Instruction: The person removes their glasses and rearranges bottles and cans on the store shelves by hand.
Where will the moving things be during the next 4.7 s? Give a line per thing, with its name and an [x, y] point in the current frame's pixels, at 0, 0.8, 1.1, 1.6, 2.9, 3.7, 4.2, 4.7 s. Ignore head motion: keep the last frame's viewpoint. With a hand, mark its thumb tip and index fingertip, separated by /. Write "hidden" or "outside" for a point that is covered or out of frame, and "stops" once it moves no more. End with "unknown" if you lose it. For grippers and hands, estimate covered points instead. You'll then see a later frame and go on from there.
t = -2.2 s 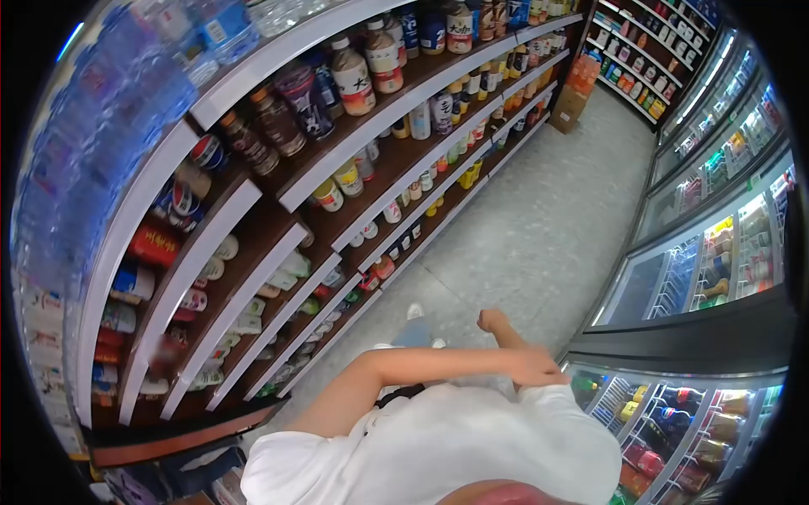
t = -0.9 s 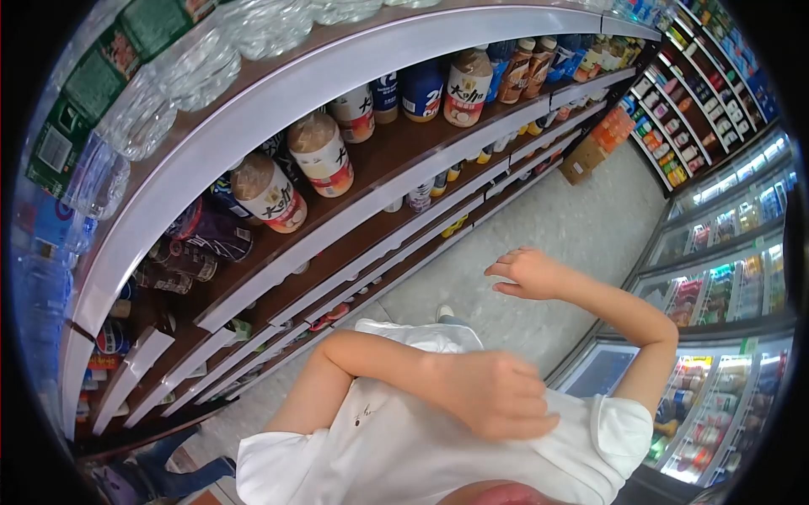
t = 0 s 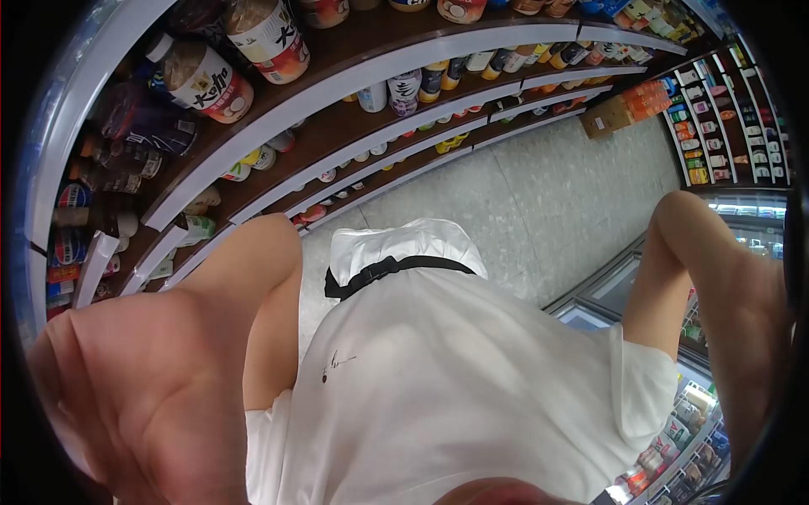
metal-framed glasses: hidden [235, 91] [189, 125] [176, 338] hidden hidden hidden hidden
right hand: [765, 285]/[767, 267] [685, 167]/[701, 123] [652, 167]/[675, 132] unknown

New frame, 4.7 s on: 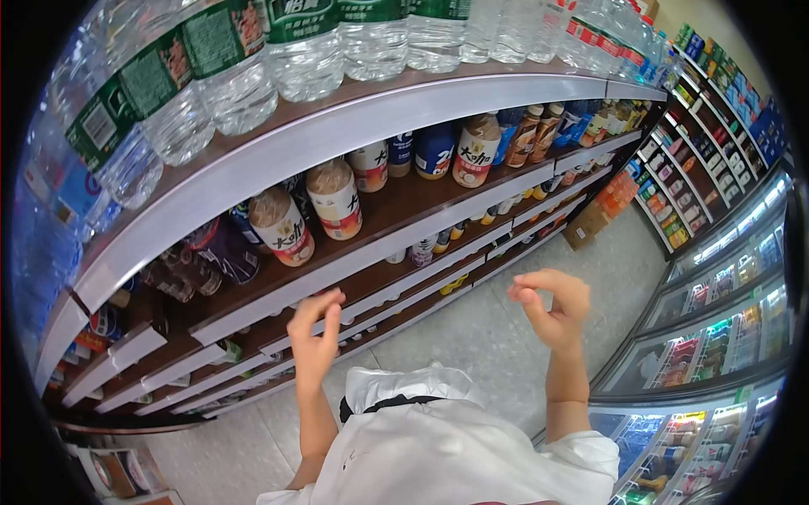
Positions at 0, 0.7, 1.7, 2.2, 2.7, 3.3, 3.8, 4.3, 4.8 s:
yellow drink bottle with green-white label: [273, 306] [273, 306] [273, 306] [273, 306] [273, 306] [273, 306] [273, 306] [293, 300] [258, 318]
left hand: [336, 307]/[336, 296] [348, 341]/[344, 328] [334, 361]/[330, 348] [368, 366]/[361, 352] [429, 344]/[422, 333] [379, 396]/[366, 391] [296, 345]/[280, 340] [281, 292]/[254, 287] [268, 329]/[243, 323]
right hand: [515, 292]/[519, 281] outside/[276, 496] [350, 488]/[206, 473] [633, 425]/outside [517, 378]/[519, 373] [486, 401]/[480, 398] [460, 416]/[452, 408] [379, 418]/[372, 408] [271, 344]/[265, 331]

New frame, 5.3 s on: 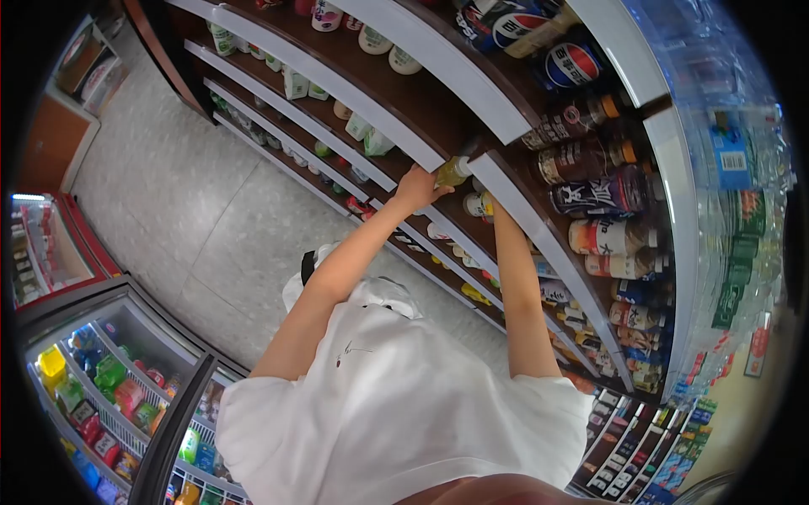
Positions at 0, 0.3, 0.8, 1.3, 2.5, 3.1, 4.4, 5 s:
yellow drink bottle with green-white label: [450, 173] [450, 174] [464, 164] [469, 157] hidden hidden hidden hidden
tea bottle with red-white label: hidden hidden hidden hidden [498, 217] hidden [485, 191] [494, 212]
left hand: [452, 191]/[444, 157] [452, 191]/[443, 161] [469, 178]/[466, 152] [460, 170]/[458, 151] [452, 166]/[451, 147] [448, 193]/[444, 180] [401, 187]/[397, 170] [504, 229]/[501, 218]
right hand: [468, 149]/[476, 141] [463, 162]/[471, 153] [482, 162]/[490, 154] [503, 203]/[513, 195] [508, 206]/[517, 198] unknown

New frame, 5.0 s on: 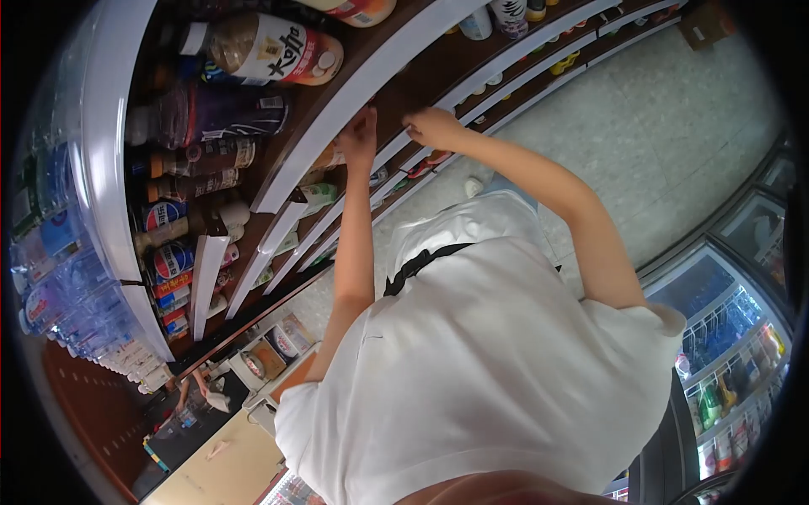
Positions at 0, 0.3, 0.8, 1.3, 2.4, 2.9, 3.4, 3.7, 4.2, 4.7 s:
tea bottle with red-white label: [361, 114] [372, 110] [391, 103] [370, 112] [373, 96] stops
amber tea bottle with pink-white label: hidden hidden hidden hidden hidden [416, 68] [374, 122] [361, 128] [369, 120] [362, 117]
left hand: [373, 110]/[366, 106] [393, 54]/[379, 47] [380, 92]/[363, 85] [347, 121]/[337, 118] [379, 150]/[363, 155] [395, 110]/[356, 124] [375, 147]/[363, 138] [383, 145]/[354, 141] [385, 132]/[346, 124] [384, 117]/[360, 112]
right hand: [410, 133]/[407, 125] [468, 167]/[463, 157] [446, 93]/[444, 87] [403, 60]/[391, 48] [369, 53]/[366, 33] [395, 66]/[386, 38] [354, 138]/[354, 116] [331, 143]/[333, 126] [389, 135]/[382, 119] [474, 123]/[470, 113]

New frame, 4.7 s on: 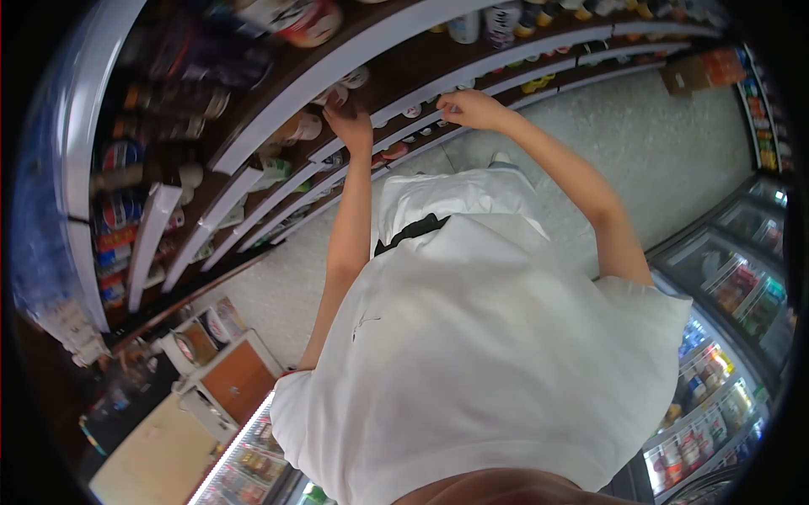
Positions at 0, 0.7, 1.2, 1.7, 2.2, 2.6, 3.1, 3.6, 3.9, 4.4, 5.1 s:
red-capped bottle with white label: hidden hidden [381, 72] [360, 88] [366, 84] [368, 87] [383, 77] [351, 80] stops
pale blue-white bottle: [464, 29] [464, 29] [464, 29] [464, 29] [464, 29] [464, 29] [464, 29] [464, 29] [464, 29] [394, 55] [388, 49]
purple-white label bottle: [502, 24] [502, 24] [503, 21] [499, 25] [462, 41] hidden hidden hidden hidden hidden hidden
left hand: [356, 99]/[334, 89] [402, 11]/[387, 4] [384, 55]/[368, 47] [376, 78]/[341, 81] [373, 84]/[335, 79] [372, 91]/[327, 84] [380, 73]/[359, 66] [401, 33]/[392, 24] [409, 48]/[390, 42] [422, 71]/[402, 76] [412, 52]/[407, 61]
right hand: [444, 117]/[441, 108] [514, 116]/[512, 107] [515, 29]/[526, 13] [484, 25]/[510, 10] [450, 54]/[471, 26] [372, 50]/[376, 35] [413, 45]/[419, 38] [466, 28]/[474, 24] [454, 14]/outside [397, 40]/[386, 31] [447, 3]/outside

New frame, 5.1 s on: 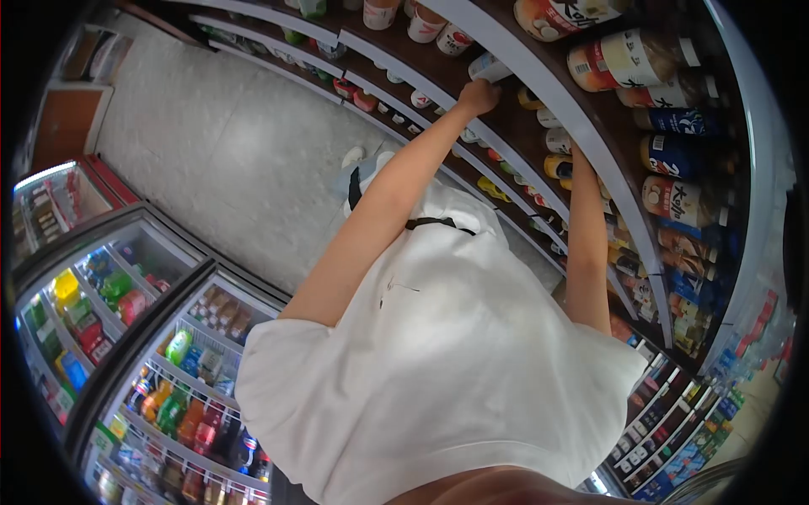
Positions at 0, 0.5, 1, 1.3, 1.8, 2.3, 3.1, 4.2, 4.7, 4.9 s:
orange bottle with black label: [531, 98] [533, 130] [539, 145] [533, 146] [533, 146] [535, 133] [565, 169] [577, 176] stops
left hand: [498, 90]/[484, 86] [492, 110]/[491, 101] [548, 113]/[554, 109] [568, 116]/[573, 113] [549, 115]/[552, 109] [526, 119]/[526, 88] [505, 128]/[501, 99] [543, 162]/[547, 149] [595, 186]/[600, 160] [586, 147]/[591, 134]
right hand: [560, 112]/[566, 103] [568, 141]/[577, 133] [564, 152]/[578, 156] [551, 173]/[565, 169] [540, 174]/[546, 165] [522, 128]/[529, 128] [582, 147]/[588, 142] [574, 193]/[574, 192] [563, 230]/[563, 224] [562, 233]/[562, 227]

